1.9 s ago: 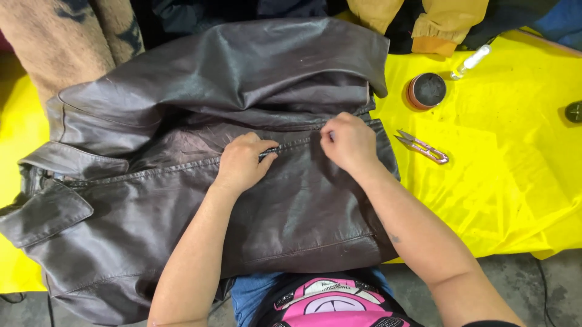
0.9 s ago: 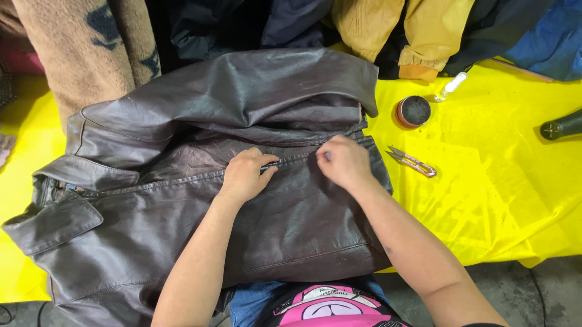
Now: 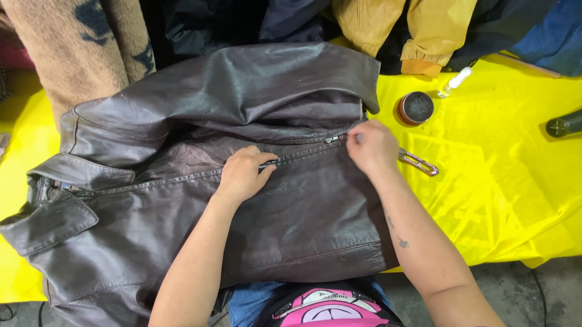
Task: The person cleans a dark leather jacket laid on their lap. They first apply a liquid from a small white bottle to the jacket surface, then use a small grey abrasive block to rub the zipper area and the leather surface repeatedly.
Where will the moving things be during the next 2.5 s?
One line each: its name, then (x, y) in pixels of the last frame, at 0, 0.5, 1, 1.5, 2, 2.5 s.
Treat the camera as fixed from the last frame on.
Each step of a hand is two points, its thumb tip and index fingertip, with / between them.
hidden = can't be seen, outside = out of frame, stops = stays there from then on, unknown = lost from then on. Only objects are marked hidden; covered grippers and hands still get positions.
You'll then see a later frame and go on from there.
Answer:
small grey abrasive block: (357, 138) (342, 147) (344, 149) (346, 149) (352, 142) (339, 147)
right hand: (351, 135)/(351, 134) (335, 146)/(335, 145) (337, 149)/(337, 149) (339, 150)/(339, 150) (344, 145)/(346, 143) (335, 146)/(334, 147)

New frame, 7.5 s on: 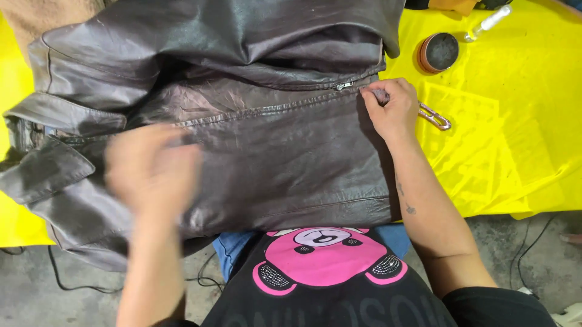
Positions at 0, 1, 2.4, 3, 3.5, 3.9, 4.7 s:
small grey abrasive block: (380, 95) (328, 117) (350, 103) (356, 103) (345, 106) (362, 107) (310, 137)
left hand: (180, 145)/(171, 141) (292, 138)/(290, 124) (290, 136)/(290, 125) (288, 137)/(289, 126) (289, 136)/(289, 125) (290, 137)/(290, 125) (281, 122)/(277, 110)
right hand: (365, 91)/(370, 89) (319, 114)/(322, 110) (339, 101)/(343, 96) (345, 98)/(348, 94) (333, 105)/(337, 101) (347, 103)/(350, 100) (303, 134)/(306, 130)

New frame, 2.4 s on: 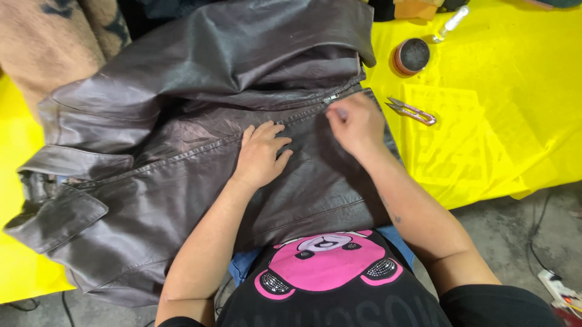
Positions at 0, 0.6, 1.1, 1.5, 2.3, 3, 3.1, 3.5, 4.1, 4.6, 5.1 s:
small grey abrasive block: (340, 114) (345, 113) (336, 118) (351, 116) (308, 150) (303, 147) (321, 135) (306, 157) (325, 157) (355, 145) (298, 151)
left hand: (289, 152)/(288, 142) (288, 154)/(287, 143) (289, 153)/(287, 142) (289, 153)/(288, 143) (279, 141)/(273, 130) (275, 141)/(274, 131) (275, 141)/(274, 131) (275, 141)/(274, 131) (278, 142)/(274, 132) (283, 164)/(281, 147) (282, 170)/(275, 149)
right hand: (329, 114)/(333, 109) (335, 110)/(337, 106) (325, 118)/(328, 114) (337, 115)/(340, 111) (301, 149)/(304, 145) (297, 144)/(299, 142) (315, 131)/(317, 130) (301, 152)/(303, 151) (316, 154)/(319, 152) (344, 146)/(345, 139) (292, 149)/(293, 145)

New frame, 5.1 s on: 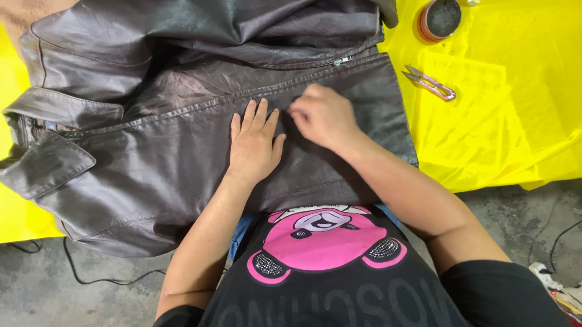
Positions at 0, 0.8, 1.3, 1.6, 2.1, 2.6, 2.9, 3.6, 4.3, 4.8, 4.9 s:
small grey abrasive block: (301, 115) (366, 91) (331, 115) (350, 109) (389, 101) (402, 104) (352, 130) (375, 120) (389, 112) (374, 106) (370, 107)
right hand: (295, 113)/(296, 109) (352, 90)/(356, 86) (325, 111)/(328, 109) (341, 105)/(345, 105) (376, 97)/(378, 94) (387, 101)/(391, 97) (344, 129)/(345, 125) (363, 118)/(366, 113) (373, 112)/(376, 105) (361, 107)/(363, 102) (357, 105)/(360, 101)

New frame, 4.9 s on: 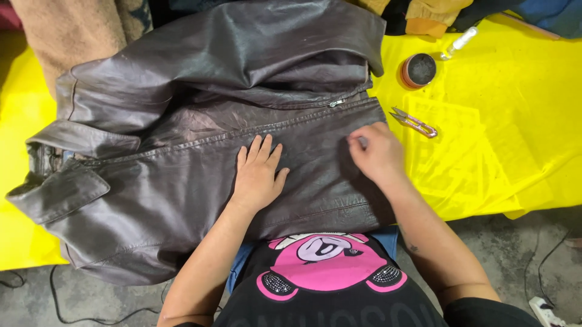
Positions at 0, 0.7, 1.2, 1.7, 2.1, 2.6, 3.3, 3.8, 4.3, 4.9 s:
small grey abrasive block: (361, 143) (343, 147) (352, 139) (364, 134) (339, 146) (339, 148) (348, 143) (297, 149) (315, 147) (303, 156)
right hand: (349, 141)/(351, 138) (335, 144)/(336, 141) (343, 136)/(345, 133) (351, 134)/(354, 130) (331, 146)/(331, 143) (330, 147)/(331, 144) (338, 144)/(339, 138) (296, 146)/(297, 146) (311, 142)/(312, 141) (300, 155)/(300, 152)

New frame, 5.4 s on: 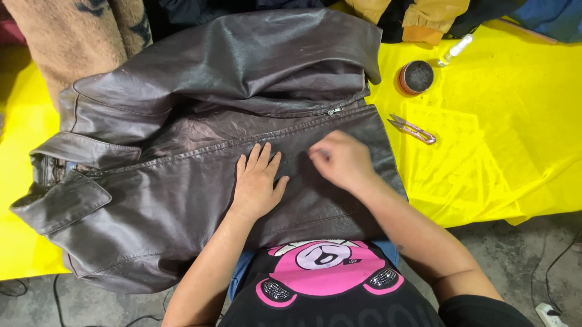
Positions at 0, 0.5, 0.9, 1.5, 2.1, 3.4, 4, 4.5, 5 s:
small grey abrasive block: (322, 155) (340, 145) (322, 156) (316, 162) (339, 156) (370, 152) (380, 152) stops
right hand: (313, 153)/(314, 150) (330, 146)/(332, 141) (315, 156)/(315, 151) (310, 161)/(312, 157) (331, 158)/(334, 153) (358, 151)/(362, 148) (365, 150)/(370, 143) stops

